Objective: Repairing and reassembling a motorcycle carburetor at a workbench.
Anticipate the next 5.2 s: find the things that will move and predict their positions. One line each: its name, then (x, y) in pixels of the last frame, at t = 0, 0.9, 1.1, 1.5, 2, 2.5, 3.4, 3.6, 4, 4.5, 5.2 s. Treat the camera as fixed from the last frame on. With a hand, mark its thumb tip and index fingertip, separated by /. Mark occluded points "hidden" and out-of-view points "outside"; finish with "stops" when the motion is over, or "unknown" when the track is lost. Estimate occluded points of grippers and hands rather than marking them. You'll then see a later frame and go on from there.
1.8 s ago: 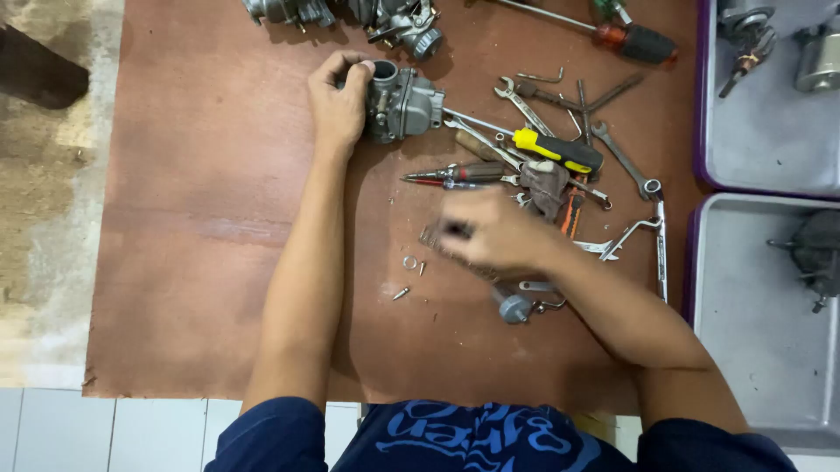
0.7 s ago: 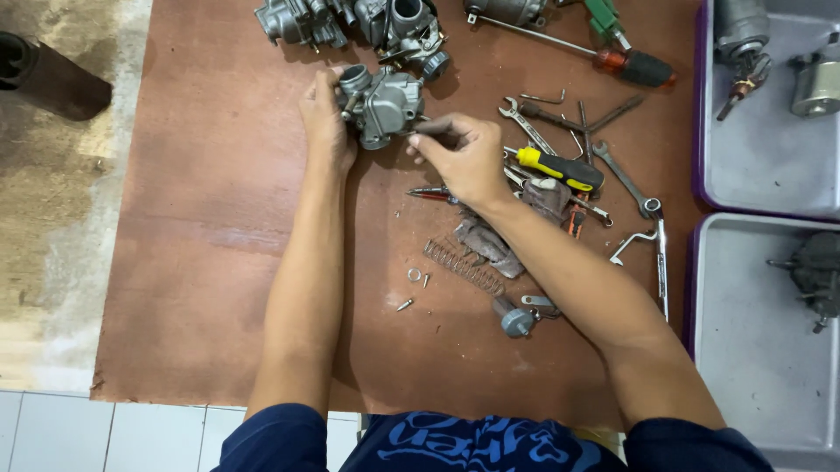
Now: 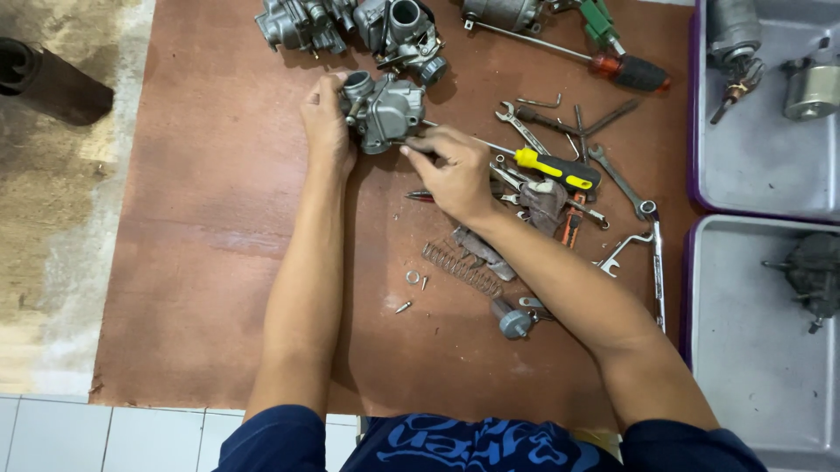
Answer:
gray metal carburetor: (382, 111) (392, 116) (397, 125) (400, 133) (400, 134) (401, 135) (396, 117) stops
brown-handled screwdriver: (459, 190) (459, 190) (459, 190) (459, 190) (459, 190) (455, 190) (474, 177) (479, 166) (481, 169) (480, 164) (491, 167)
left hand: (338, 77)/(353, 76) (351, 84)/(364, 81) (358, 93)/(369, 85) (368, 107)/(377, 95) (365, 109)/(375, 95) (368, 111)/(378, 95) (360, 77)/(371, 86) (366, 74)/(373, 89) (372, 79)/(376, 99) (373, 71)/(373, 101) (363, 86)/(369, 97)
right hand: (406, 150)/(408, 144) (469, 155)/(478, 146) (511, 164)/(512, 140) (527, 168)/(525, 140) (521, 164)/(523, 147) (473, 200)/(474, 180) (489, 187)/(475, 164) (490, 177)/(485, 158) (492, 178)/(487, 159) (490, 172)/(488, 157) (494, 173)/(495, 160)

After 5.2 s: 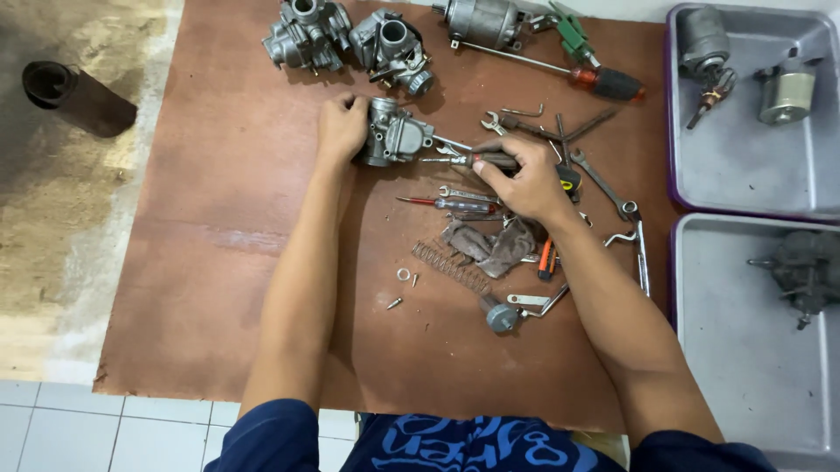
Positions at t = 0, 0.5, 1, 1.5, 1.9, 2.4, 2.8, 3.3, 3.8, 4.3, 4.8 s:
brown-handled screwdriver: (472, 160) (471, 161) (462, 167) (457, 167) (455, 172) (452, 174) (451, 177) (452, 173) stops
right hand: (477, 168)/(478, 156) (475, 170)/(471, 157) (465, 176)/(465, 161) (460, 176)/(461, 163) (457, 181)/(454, 162) (449, 190)/(459, 159) (451, 190)/(462, 160) (455, 179)/(464, 167) (450, 187)/(466, 148) (460, 177)/(471, 170) (451, 191)/(466, 156)

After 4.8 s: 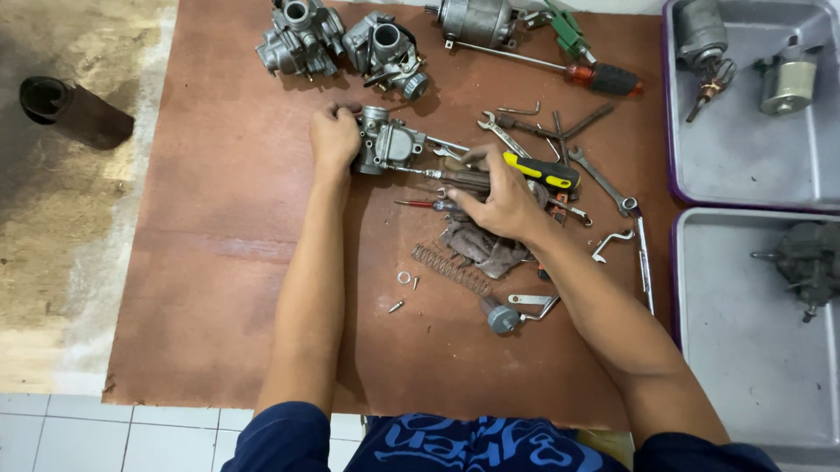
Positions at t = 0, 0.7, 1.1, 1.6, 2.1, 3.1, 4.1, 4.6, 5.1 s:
right hand: (445, 197)/(460, 161) (443, 195)/(458, 166) (450, 181)/(464, 169) (446, 198)/(461, 161) (451, 181)/(471, 183) (456, 180)/(465, 172) (449, 184)/(464, 166) (442, 196)/(460, 155) (457, 181)/(470, 180)

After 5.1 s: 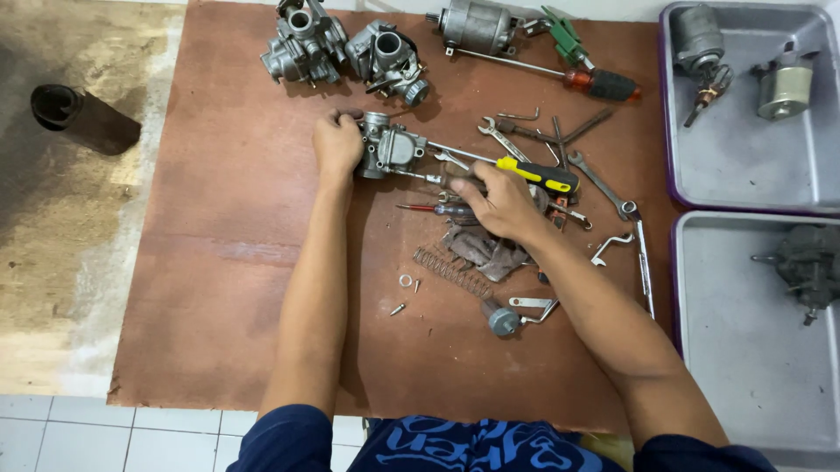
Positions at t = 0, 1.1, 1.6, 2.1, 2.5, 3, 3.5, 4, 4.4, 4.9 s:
right hand: (458, 184)/(471, 184) (447, 192)/(460, 173) (450, 192)/(464, 167) (444, 199)/(461, 159) (446, 194)/(461, 169) (443, 196)/(455, 163) (455, 182)/(468, 173) (450, 205)/(463, 165) (445, 196)/(457, 171) (452, 185)/(462, 180)

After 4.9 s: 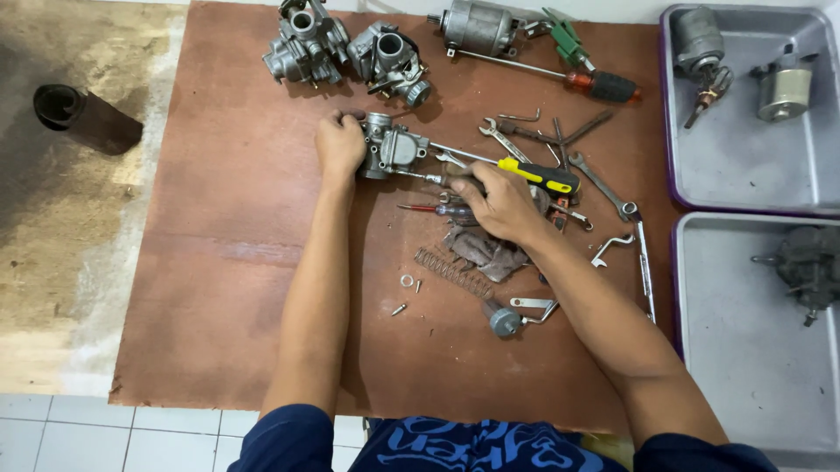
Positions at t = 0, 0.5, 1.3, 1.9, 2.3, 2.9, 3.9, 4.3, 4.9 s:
brown-handled screwdriver: (449, 181) (449, 181) (449, 178) (449, 179) (449, 181) (449, 183) (448, 184) (447, 187) (468, 148)
right hand: (454, 185)/(463, 180) (450, 198)/(461, 170) (454, 186)/(466, 173) (448, 193)/(460, 175) (450, 187)/(461, 183) (449, 191)/(453, 173) (441, 190)/(439, 176) (438, 193)/(438, 181) (453, 160)/(463, 143)

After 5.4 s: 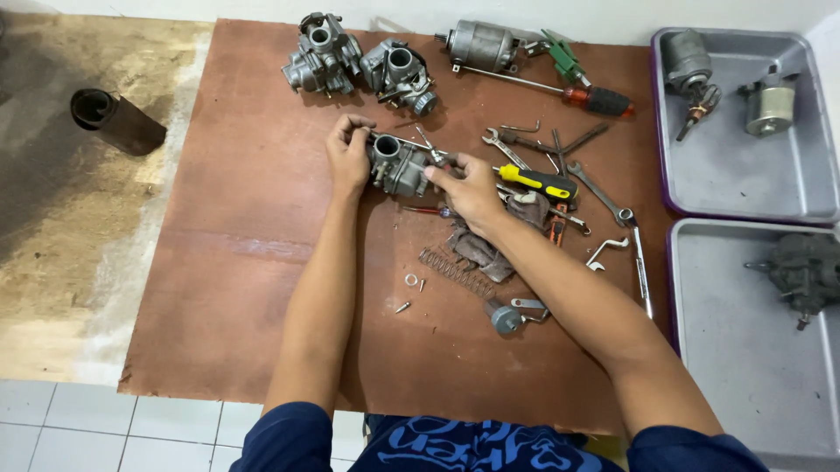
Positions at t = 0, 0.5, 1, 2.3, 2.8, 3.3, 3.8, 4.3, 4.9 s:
brown-handled screwdriver: (445, 161) (440, 174) (438, 179) (458, 190) (448, 183) (434, 176) (441, 175) (449, 180) (455, 205)
left hand: (366, 129)/(374, 124) (375, 128)/(387, 137) (388, 163)/(382, 146) (380, 141)/(376, 139) (374, 122)/(370, 134) (377, 125)/(373, 137) (381, 121)/(378, 147) (393, 148)/(390, 144) (398, 153)/(390, 151)
right hand: (427, 169)/(435, 166) (419, 183)/(428, 171) (415, 192)/(426, 173) (447, 198)/(449, 181) (429, 203)/(434, 160) (415, 185)/(414, 153) (417, 188)/(423, 165) (432, 191)/(437, 168) (442, 206)/(451, 194)

